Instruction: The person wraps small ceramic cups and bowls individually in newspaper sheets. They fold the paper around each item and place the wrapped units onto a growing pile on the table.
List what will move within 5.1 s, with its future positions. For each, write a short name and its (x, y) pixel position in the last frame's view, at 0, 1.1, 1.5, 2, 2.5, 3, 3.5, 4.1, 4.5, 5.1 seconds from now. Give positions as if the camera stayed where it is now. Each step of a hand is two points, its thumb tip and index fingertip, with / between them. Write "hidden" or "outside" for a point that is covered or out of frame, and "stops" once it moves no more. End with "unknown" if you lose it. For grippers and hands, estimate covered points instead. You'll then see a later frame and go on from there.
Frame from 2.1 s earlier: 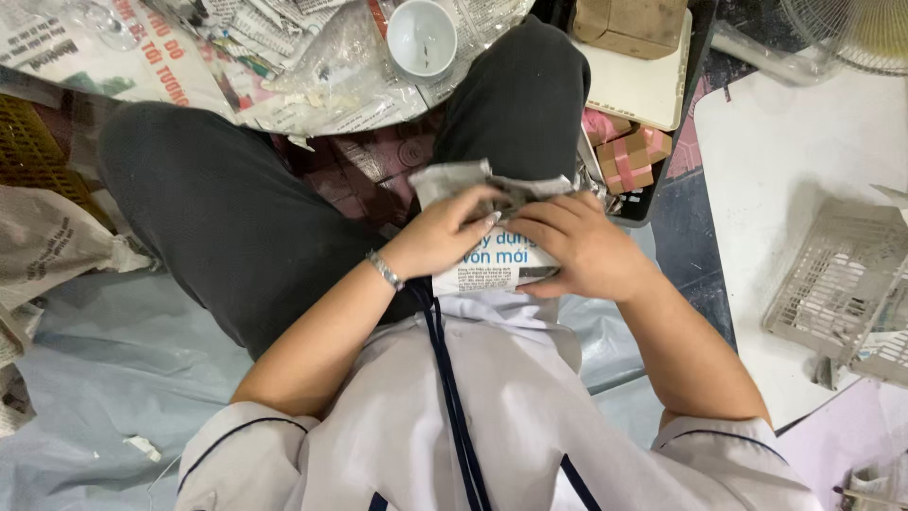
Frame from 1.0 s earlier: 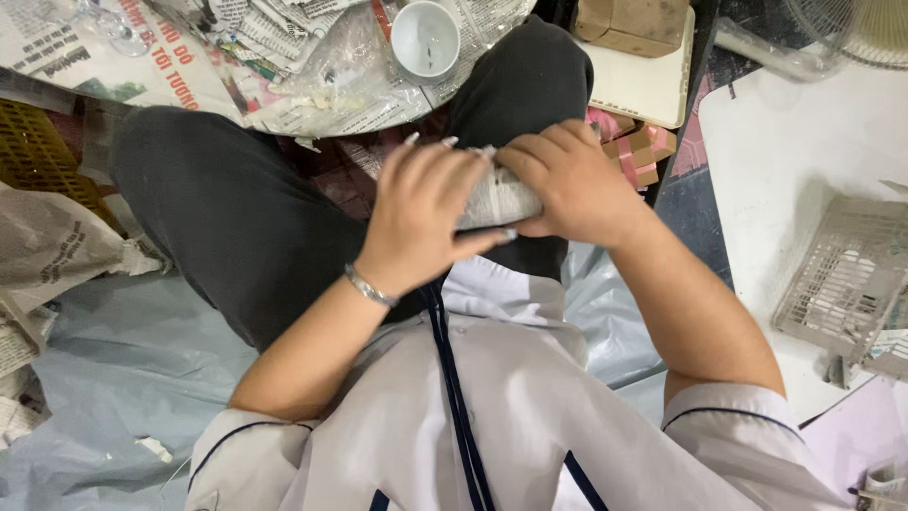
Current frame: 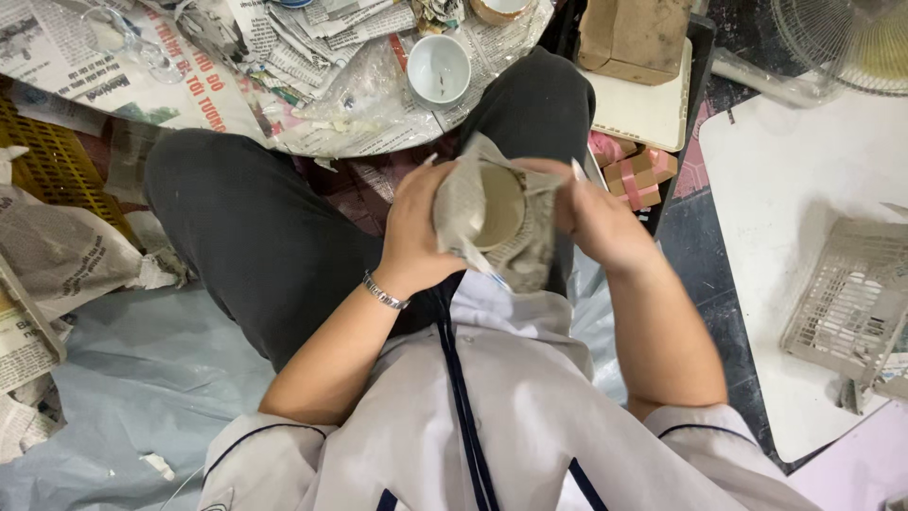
newspaper sheet wrapping a beige cup: (497, 220) (489, 296) (466, 235) (477, 228) (484, 225) (490, 229) (512, 226) (530, 223) (537, 224) (527, 231)
beige ceramic cup: (495, 207) hidden hidden hidden hidden hidden (518, 226) hidden hidden hidden
left hand: (489, 252)/(453, 168) (487, 358)/(518, 268) (488, 277)/(455, 189) (493, 259)/(460, 185) (482, 243)/(481, 183) (531, 243)/(551, 211) (533, 264)/(453, 184) (528, 237)/(523, 188) (529, 242)/(533, 208) (528, 285)/(507, 204)
right hand: (566, 179)/(511, 163) (493, 279)/(474, 245) (465, 317)/(478, 236) (483, 248)/(488, 228) (478, 265)/(475, 235) (509, 246)/(528, 179) (512, 255)/(533, 186) (509, 256)/(536, 188) (523, 269)/(554, 186) (523, 255)/(517, 226)

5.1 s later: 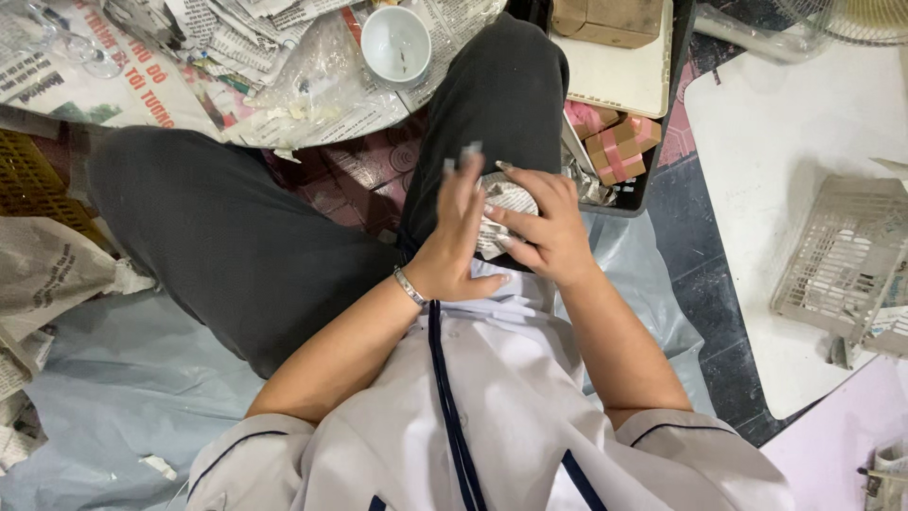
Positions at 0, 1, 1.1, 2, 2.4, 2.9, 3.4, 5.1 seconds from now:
newspaper sheet wrapping a beige cup: (504, 217) (480, 201) (461, 201) (338, 165) (259, 114) (160, 12) outside hidden
left hand: (507, 274)/(475, 192) (496, 224)/(473, 160) (477, 216)/(444, 151) (331, 173)/(321, 123) (244, 97)/(271, 90) (91, 55)/outside (87, 29)/outside (100, 29)/outside
right hand: (502, 242)/(493, 212) (477, 273)/(507, 162) (481, 264)/(535, 152) (338, 188)/(336, 159) (225, 176)/(164, 66) (169, 63)/outside outside outside

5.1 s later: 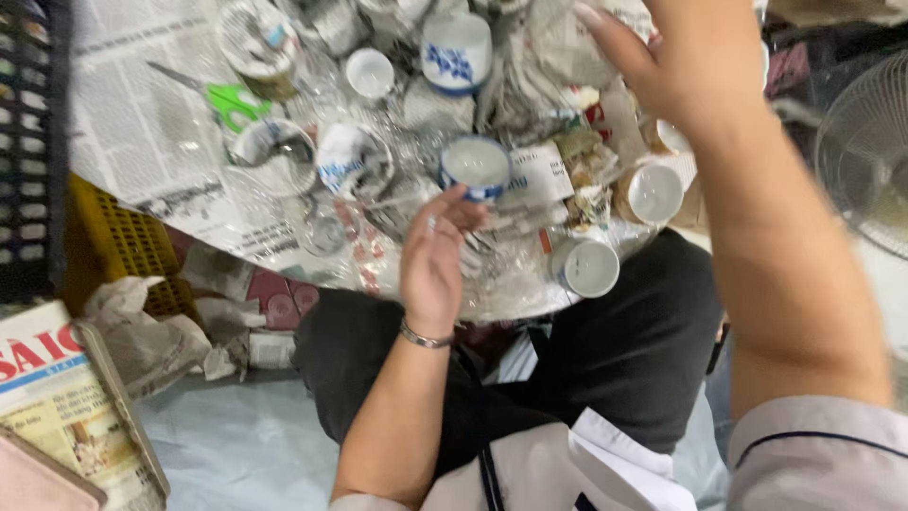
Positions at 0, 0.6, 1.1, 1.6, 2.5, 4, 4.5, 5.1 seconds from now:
newspaper sheet with blue headline: (538, 173) (538, 173) (531, 178) (491, 215) (527, 204) (590, 181) (585, 280) (556, 283)
left hand: (429, 227)/(462, 189) (447, 221)/(463, 207) (461, 219)/(477, 209) (498, 233)/(495, 213) (505, 243)/(481, 237) (458, 223)/(437, 240) (535, 300)/(501, 191) (524, 288)/(515, 235)
right hand: (612, 43)/outside (576, 210)/(545, 168) (574, 191)/(564, 181) (547, 253)/(557, 205) (593, 200)/(635, 159) (706, 150)/(708, 158) (635, 181)/(651, 159) (592, 227)/(581, 195)

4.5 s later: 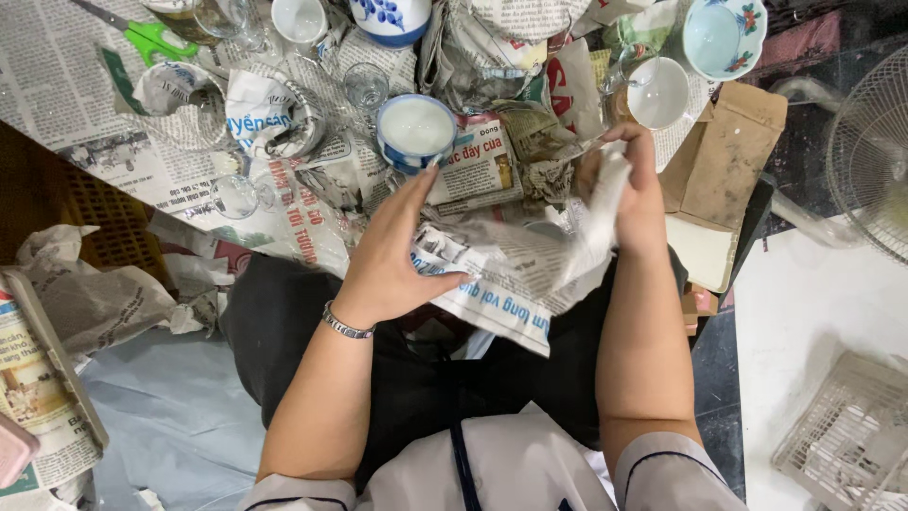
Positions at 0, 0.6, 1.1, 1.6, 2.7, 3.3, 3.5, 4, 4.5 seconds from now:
newspaper sheet with blue headline: (525, 263) (495, 264) (496, 248) (447, 257) (559, 243) (790, 473) (700, 436) (618, 439) (589, 376)
white cup with blue flowers and blue base: (392, 17) (392, 17) (392, 17) (392, 17) (530, 330) outside (664, 449) (615, 431) (619, 438)
left hand: (467, 281)/(428, 161) (454, 267)/(448, 210) (461, 267)/(461, 226) (425, 206)/(417, 209) (510, 278)/(518, 268) (715, 446)/(728, 455) (614, 389)/(610, 374) (580, 468)/(605, 467) (606, 456)/(631, 411)
right hand: (591, 161)/(610, 138) (542, 207)/(531, 173) (573, 180)/(572, 154) (434, 140)/(421, 94) (541, 374)/(557, 377) outside (642, 482)/(668, 473) (629, 471)/(626, 459) (630, 465)/(640, 461)

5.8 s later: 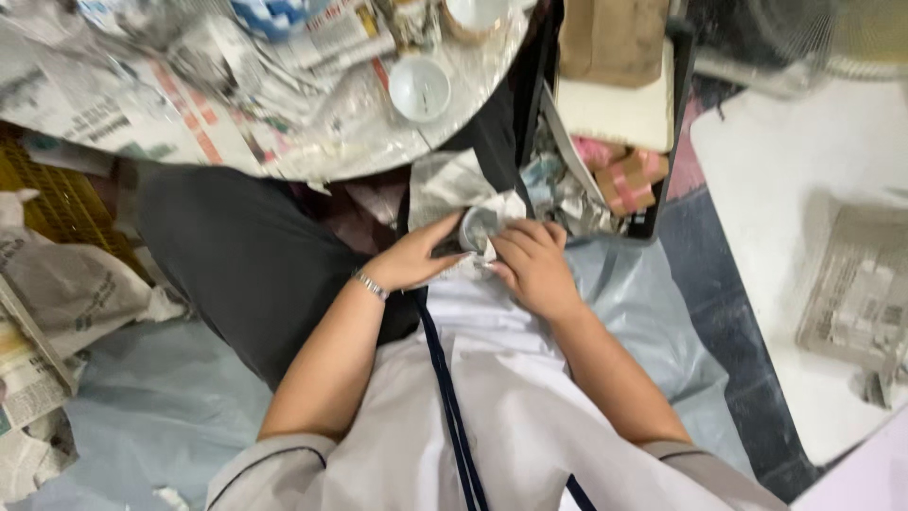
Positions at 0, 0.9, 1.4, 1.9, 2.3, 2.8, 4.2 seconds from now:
newspaper sheet with blue headline: (461, 206) (448, 218) (443, 229) (431, 224) (440, 228) (469, 217) (463, 204)
white cup with blue flowers and blue base: (481, 230) (474, 257) hidden hidden hidden (481, 236) hidden
left hand: (467, 261)/(468, 206) (471, 238)/(475, 228) (463, 245)/(459, 206) (370, 252)/(331, 235) (431, 253)/(439, 254) (442, 243)/(452, 213) (444, 266)/(455, 219)
right hand: (488, 266)/(491, 238) (471, 292)/(484, 249) (461, 287)/(473, 275) (478, 281)/(486, 265) (465, 291)/(472, 275) (466, 280)/(471, 270) (464, 260)/(475, 259)

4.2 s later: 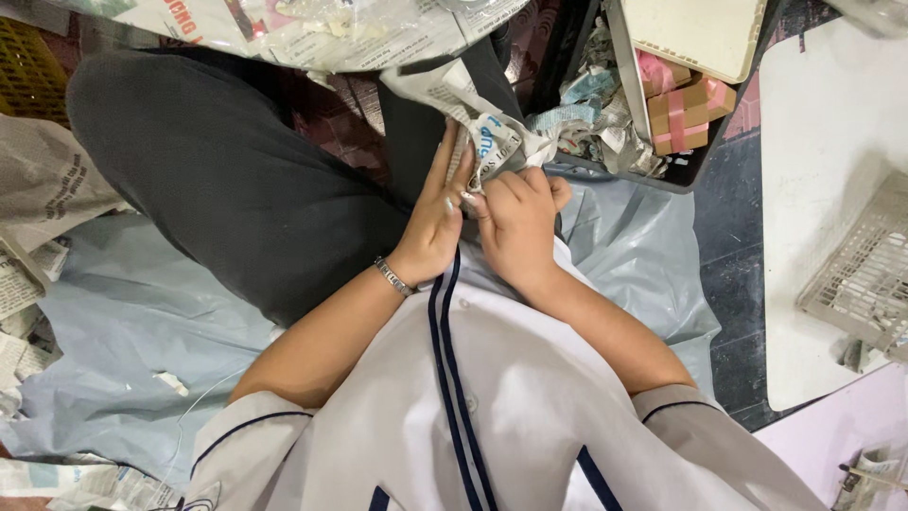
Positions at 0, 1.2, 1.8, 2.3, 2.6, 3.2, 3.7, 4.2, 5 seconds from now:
newspaper sheet with blue headline: (480, 131) (464, 149) (477, 175) (468, 186) (476, 186) (469, 204) (475, 214) (459, 230) (473, 217)
left hand: (450, 204)/(467, 149) (448, 174)/(450, 126) (459, 189)/(453, 145) (421, 138)/(477, 121) (483, 167)/(497, 150) (483, 187)/(507, 179) (475, 173)/(495, 181) (490, 165)/(507, 191) (491, 159)/(513, 194)
right hand: (473, 200)/(486, 199) (503, 206)/(480, 186) (486, 201)/(462, 129) (496, 219)/(481, 193) (501, 223)/(486, 210) (472, 251)/(482, 225) (460, 257)/(472, 244) (466, 255)/(480, 229) (465, 254)/(482, 233)

